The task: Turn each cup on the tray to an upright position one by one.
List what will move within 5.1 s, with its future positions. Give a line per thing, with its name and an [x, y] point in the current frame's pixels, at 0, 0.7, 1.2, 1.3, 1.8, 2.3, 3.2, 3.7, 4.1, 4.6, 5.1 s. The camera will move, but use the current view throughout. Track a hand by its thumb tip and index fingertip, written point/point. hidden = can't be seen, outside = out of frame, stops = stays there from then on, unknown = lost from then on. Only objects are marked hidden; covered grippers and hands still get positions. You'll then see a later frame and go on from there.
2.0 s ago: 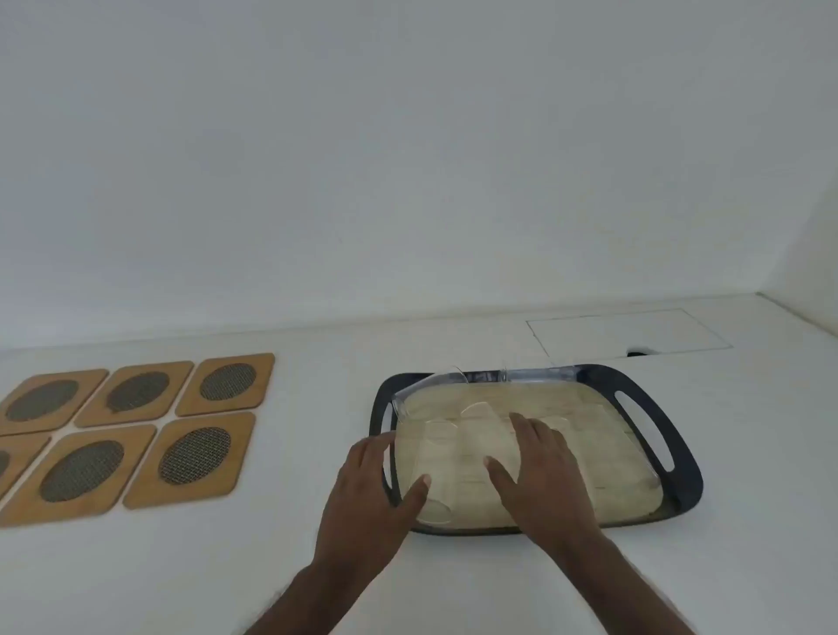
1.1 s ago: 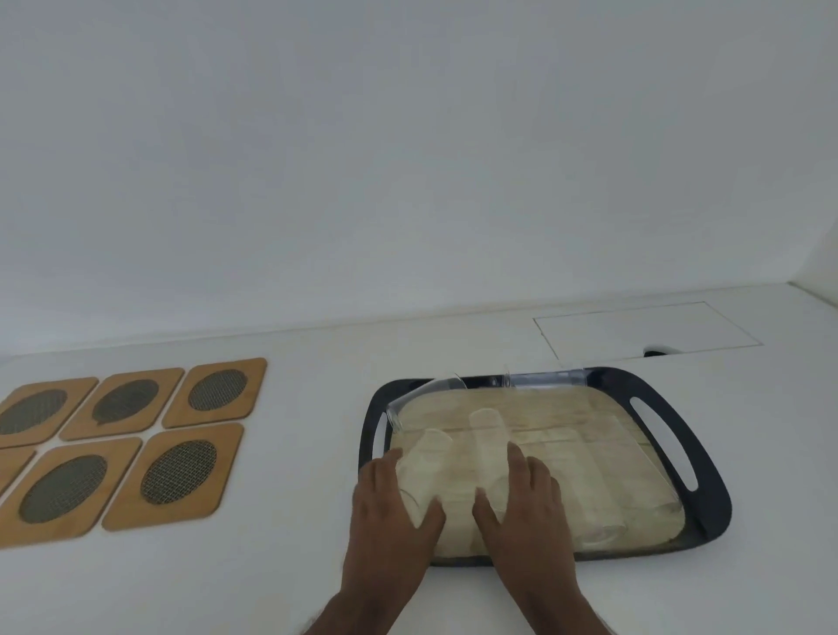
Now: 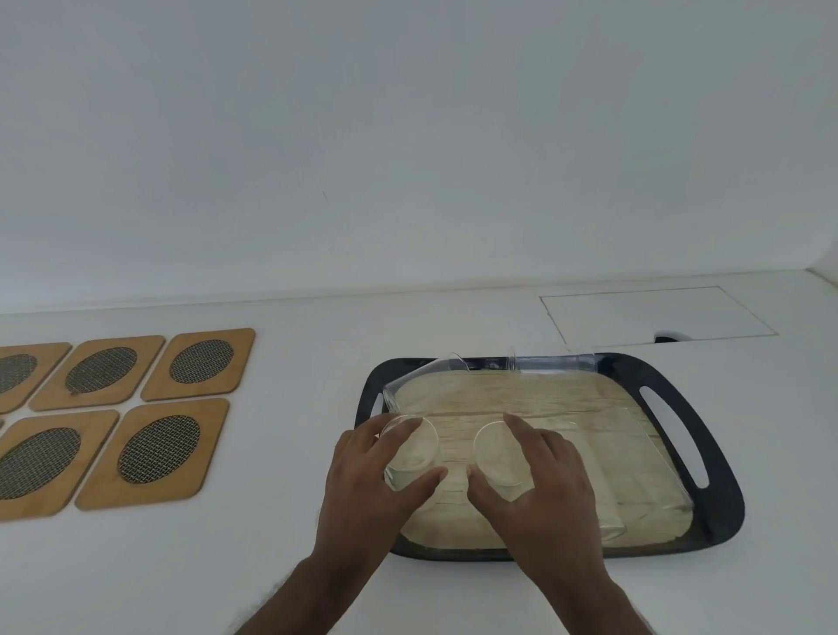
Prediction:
clear glass cup: [593, 482] [593, 482] [593, 482] [593, 482] [593, 482] [566, 462] [594, 442] [573, 451] stops
clear glass cup: [426, 384] [426, 384] [426, 384] [426, 384] [428, 385] [417, 367] stops
left hand: [443, 474]/[419, 422] [421, 459]/[400, 401] [387, 380]/[379, 358] [398, 387]/[387, 359] [420, 419]/[412, 376] [427, 387]/[412, 339] [438, 398]/[420, 344] stops
right hand: [471, 471]/[504, 417] [469, 466]/[509, 407] [548, 461]/[564, 426] [543, 471]/[563, 425] [550, 470]/[579, 438] [540, 497]/[577, 448] [548, 464]/[593, 406] [533, 477]/[564, 414] [526, 468]/[567, 404] [613, 472]/[648, 437] [624, 488]/[661, 438]

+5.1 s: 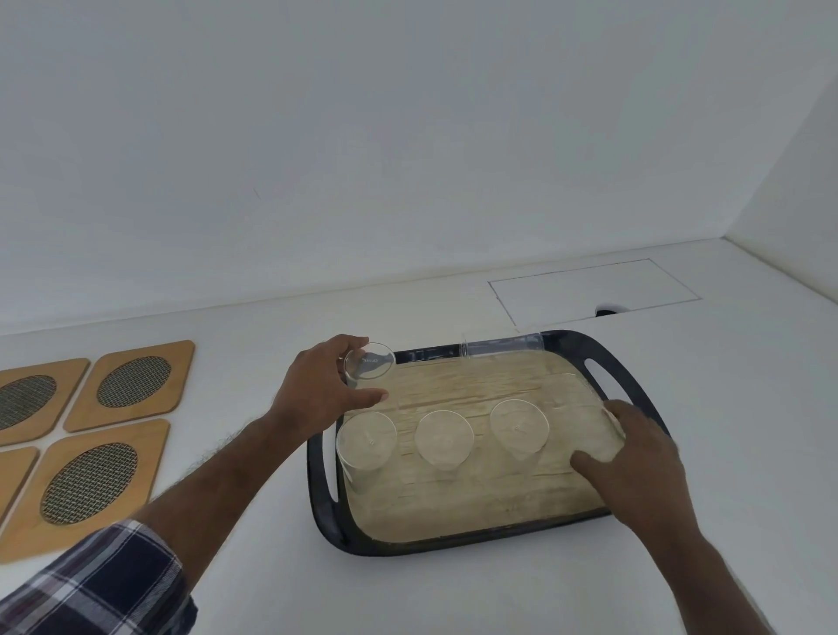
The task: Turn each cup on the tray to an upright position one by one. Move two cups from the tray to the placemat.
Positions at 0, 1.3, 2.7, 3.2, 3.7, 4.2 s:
clear glass cup: [596, 432] [603, 405] stops
clear glass cup: [503, 346] [503, 346] [444, 335] [439, 345] stops
left hand: [388, 398]/[367, 344] [389, 400]/[368, 341] [387, 397]/[368, 344] [388, 399]/[368, 345] [358, 390]/[335, 333] [369, 501]/[328, 399]
right hand: [573, 458]/[602, 406] [506, 341]/[514, 296] [434, 356]/[441, 312] [428, 368]/[433, 318] [449, 323]/[477, 268] [455, 407]/[462, 369]

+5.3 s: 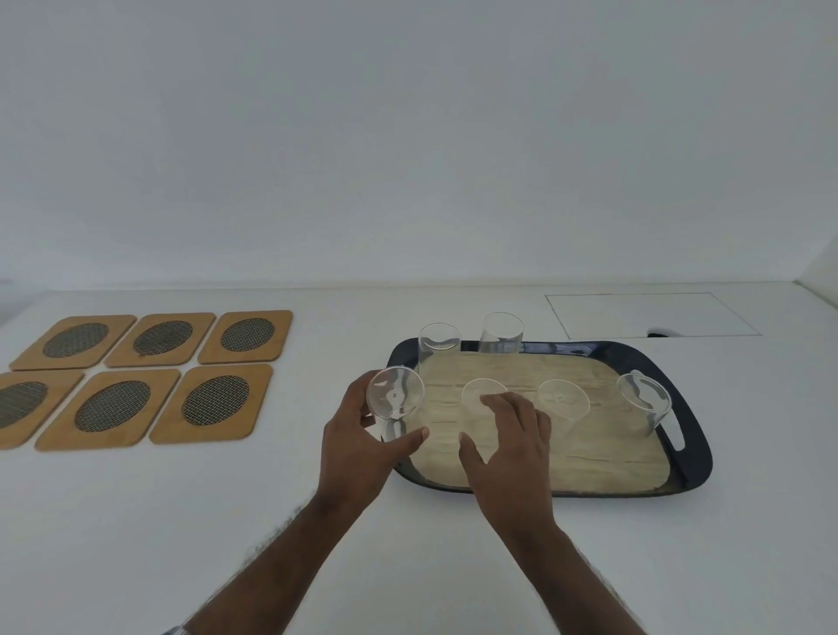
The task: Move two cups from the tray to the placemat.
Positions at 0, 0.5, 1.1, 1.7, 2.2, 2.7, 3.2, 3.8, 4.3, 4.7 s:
clear glass cup: [395, 403] [387, 407] [344, 395] [159, 378] outside outside outside outside stops
clear glass cup: [483, 408] [485, 413] [449, 391] [271, 361] [140, 345] [78, 331] [63, 336] [59, 323] [65, 310] [68, 312]
left hand: [426, 435]/[392, 376] [420, 440]/[383, 379] [373, 424]/[335, 367] [192, 408]/[142, 348] [24, 393]/outside outside outside [1, 402]/outside stops
right hand: [464, 438]/[483, 400] [452, 437]/[511, 404] [414, 413]/[459, 378] [227, 390]/[278, 342] [90, 376]/[141, 323] [31, 362]/[69, 317] [18, 362]/[53, 318] [21, 347]/[50, 310] [23, 328]/[67, 299] [26, 331]/[70, 301]

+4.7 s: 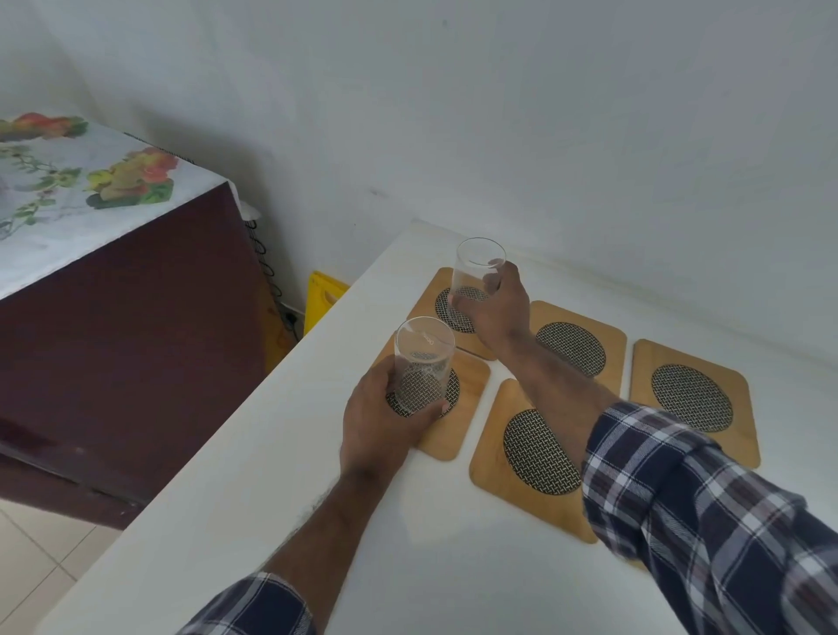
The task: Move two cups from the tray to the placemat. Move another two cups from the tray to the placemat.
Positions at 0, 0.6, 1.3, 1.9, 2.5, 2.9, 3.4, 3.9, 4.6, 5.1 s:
left hand: [447, 401]/[405, 358] [449, 400]/[404, 358] [455, 405]/[400, 351] [508, 502]/[449, 466] outside outside outside outside outside outside
right hand: [449, 296]/[487, 266] [448, 295]/[485, 268] [487, 351]/[534, 317] [823, 576]/outside outside outside outside outside outside outside

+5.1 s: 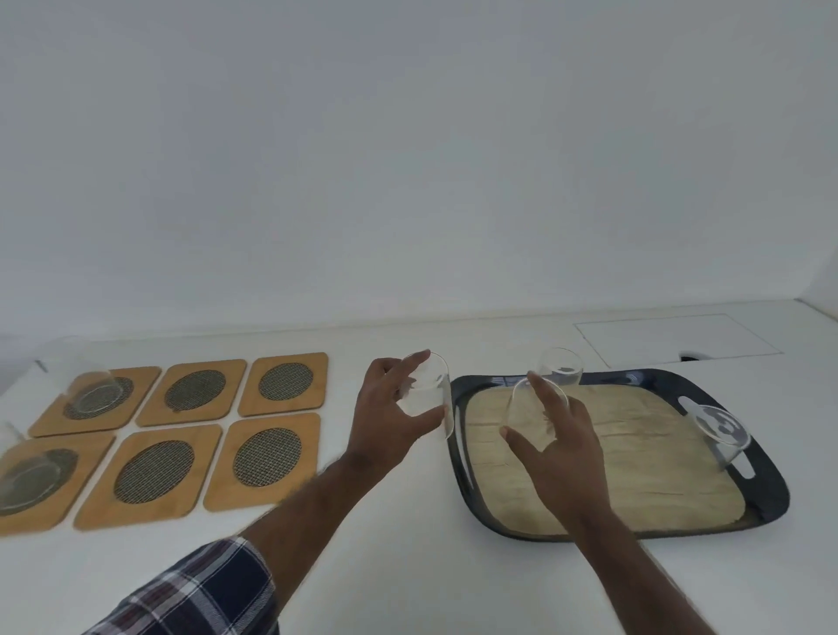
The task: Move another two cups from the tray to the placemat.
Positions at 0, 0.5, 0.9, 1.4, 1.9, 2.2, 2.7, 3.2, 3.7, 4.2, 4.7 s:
clear glass cup: [534, 412] [382, 399] [283, 413] [232, 423] [216, 422] [201, 413] [180, 364] stops
clear glass cup: [428, 394] [275, 412] [152, 435] [124, 444] [123, 446] [129, 446] stops
left hand: [443, 409]/[428, 354] [293, 426]/[267, 369] [178, 447]/[140, 396] [147, 453]/[102, 400] [149, 451]/[106, 411] [154, 466]/[97, 427] [152, 468]/[127, 446] [152, 469]/[126, 448] [151, 468]/[127, 447] [149, 467]/[116, 442] [122, 520]/[55, 500]
right hand: [505, 430]/[533, 373] [369, 419]/[385, 356] [271, 434]/[284, 368] [224, 438]/[235, 376] [205, 438]/[215, 376] [186, 431]/[206, 363] [163, 385]/[205, 318] [156, 377]/[198, 321] [156, 376]/[201, 324] [165, 372]/[225, 340] [258, 413]/[285, 395]

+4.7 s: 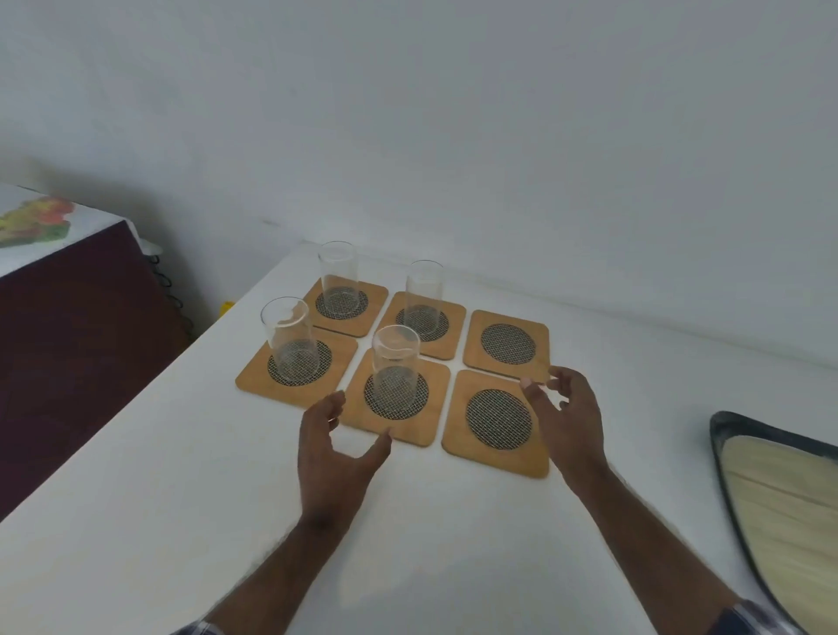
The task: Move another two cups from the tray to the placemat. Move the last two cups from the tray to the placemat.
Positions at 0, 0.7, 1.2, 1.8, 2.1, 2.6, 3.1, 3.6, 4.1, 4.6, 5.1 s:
clear glass cup: hidden outside outside outside outside outside outside outside [792, 423] [689, 392] [604, 356]
clear glass cup: outside outside outside outside outside outside [801, 430] [581, 390] [516, 386] [508, 392] [500, 395]
left hand: [391, 435]/[344, 396] [707, 494]/[686, 434] outside outside outside outside [831, 459]/outside [608, 413]/[600, 356] [540, 402]/[529, 351] [540, 419]/[491, 348] [522, 430]/[484, 393]
right hand: [525, 381]/[545, 369] outside outside outside outside outside outside [814, 475]/outside [697, 430]/[747, 365] [627, 408]/[668, 341] [563, 376]/[612, 316]

